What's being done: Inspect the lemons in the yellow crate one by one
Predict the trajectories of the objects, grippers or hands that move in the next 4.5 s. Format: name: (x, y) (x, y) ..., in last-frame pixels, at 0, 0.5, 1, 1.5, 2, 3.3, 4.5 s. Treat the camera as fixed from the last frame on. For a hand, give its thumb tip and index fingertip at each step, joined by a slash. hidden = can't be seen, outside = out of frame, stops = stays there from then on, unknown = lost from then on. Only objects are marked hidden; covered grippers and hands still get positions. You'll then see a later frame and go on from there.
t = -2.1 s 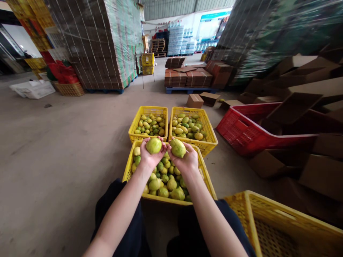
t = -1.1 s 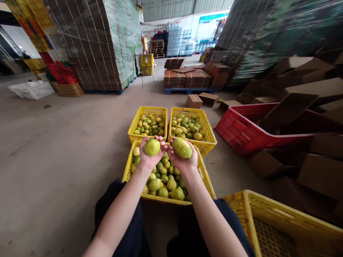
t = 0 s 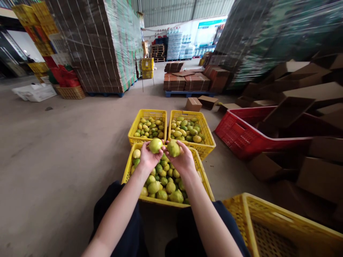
right hand: (176, 140)/(172, 140) (180, 140)/(175, 141) (178, 139)/(175, 141) (175, 144)/(177, 142) (176, 143)/(179, 140) (183, 143)/(180, 138) (180, 139)/(180, 140)

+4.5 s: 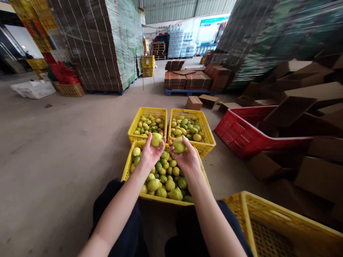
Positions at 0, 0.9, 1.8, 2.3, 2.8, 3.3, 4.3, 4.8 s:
round yellow-green lemon: (156, 140) (158, 139) (154, 147) (157, 149) (164, 169) hidden hidden hidden
large oblong green lemon: (180, 145) (181, 142) (183, 147) (179, 148) (191, 149) (209, 150) hidden hidden
left hand: (151, 133)/(158, 131) (167, 141)/(158, 132) (151, 136)/(154, 136) (151, 137)/(157, 132) (164, 159)/(167, 160) (150, 136)/(149, 138) (140, 151)/(143, 147) (136, 147)/(138, 143)
right hand: (181, 137)/(181, 138) (171, 146)/(182, 136) (186, 139)/(180, 138) (186, 142)/(181, 134) (197, 144)/(194, 134) (216, 146)/(211, 135) unknown

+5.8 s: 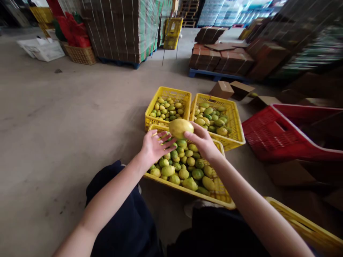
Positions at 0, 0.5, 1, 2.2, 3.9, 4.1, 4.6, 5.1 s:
large mottled yellow-green lemon: (181, 128) (150, 135) (146, 132) (160, 136) (208, 128) (209, 127) (200, 129) (207, 134)
small yellow lemon: hidden hidden hidden hidden (220, 140) (228, 134) (229, 136) (224, 140)
left hand: (158, 131)/(164, 131) (147, 127)/(150, 125) (143, 125)/(145, 123) (156, 128)/(159, 127) (214, 120)/(208, 118) (216, 126)/(209, 116) (195, 115)/(201, 118) (199, 117)/(208, 123)
right hand: (181, 133)/(178, 125) (172, 155)/(172, 154) (180, 161)/(184, 160) (180, 162)/(182, 160) (227, 134)/(215, 135) (234, 129)/(222, 130) (241, 129)/(230, 129) (240, 130)/(222, 131)

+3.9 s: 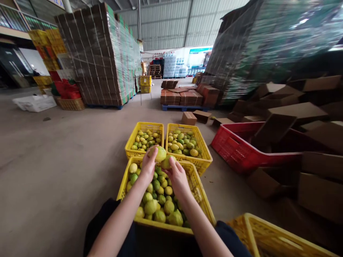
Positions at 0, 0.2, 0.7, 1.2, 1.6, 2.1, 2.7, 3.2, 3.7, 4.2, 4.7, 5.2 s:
large mottled yellow-green lemon: (158, 154) (157, 153) (153, 156) (158, 159) (155, 163) (156, 165) (149, 157) (151, 153) (151, 153) (151, 157) (153, 158) (166, 153)
small yellow lemon: (168, 162) (170, 156) (171, 158) (170, 162) (168, 166) (170, 168) (164, 158) (165, 156) (167, 155) (162, 152) (155, 152) (148, 152)
left hand: (157, 148)/(158, 146) (158, 152)/(158, 145) (147, 146)/(153, 147) (148, 147)/(158, 150) (151, 152)/(159, 157) (151, 153)/(160, 159) (143, 150)/(150, 150) (143, 145)/(157, 152) (144, 145)/(155, 150) (147, 149)/(155, 149) (148, 149)/(156, 148) (141, 144)/(148, 146)
right hand: (169, 157)/(166, 159) (170, 152)/(168, 154) (175, 152)/(172, 153) (176, 153)/(168, 155) (175, 158)/(164, 163) (176, 160)/(165, 164) (165, 152)/(163, 154) (168, 147)/(161, 156) (169, 149)/(166, 151) (160, 154)/(161, 145) (146, 161)/(156, 148) (157, 159)/(168, 145)

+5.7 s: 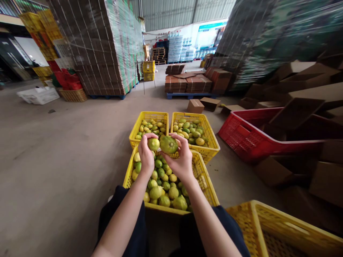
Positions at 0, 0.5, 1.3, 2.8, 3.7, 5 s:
large mottled yellow-green lemon: (169, 145) (173, 143) (181, 144) (177, 153) stops
left hand: (144, 135)/(156, 139) (156, 138)/(162, 137) (154, 138)/(166, 141) (159, 136)/(162, 142) (160, 136)/(162, 141) (153, 137)/(155, 138)
right hand: (163, 151)/(171, 136) (164, 149)/(175, 135) (186, 134)/(176, 142) (175, 139)/(174, 143) (172, 139)/(172, 143) (175, 141)/(175, 144)

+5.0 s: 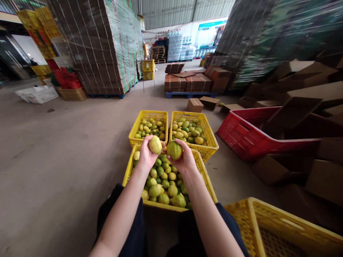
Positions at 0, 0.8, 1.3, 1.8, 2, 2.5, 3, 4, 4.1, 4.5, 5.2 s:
small yellow lemon: (155, 145) (155, 147) (154, 147) (153, 147) (157, 148) (160, 153) (160, 153) (157, 152) (156, 152) (156, 152) (159, 152)
left hand: (152, 135)/(154, 137) (154, 135)/(155, 137) (153, 137)/(155, 138) (149, 132)/(157, 139) (154, 134)/(164, 139) (156, 142)/(167, 143) (155, 141)/(168, 144) (154, 140)/(165, 146) (153, 140)/(164, 146) (155, 140)/(163, 146) (159, 142)/(165, 145)
right hand: (174, 140)/(174, 142) (176, 139)/(176, 142) (177, 142)/(172, 142) (181, 140)/(176, 143) (185, 141)/(180, 142) (182, 144)/(176, 145) (182, 144)/(176, 146) (176, 143)/(173, 146) (174, 143)/(172, 146) (174, 143)/(172, 146) (177, 143)/(175, 145)

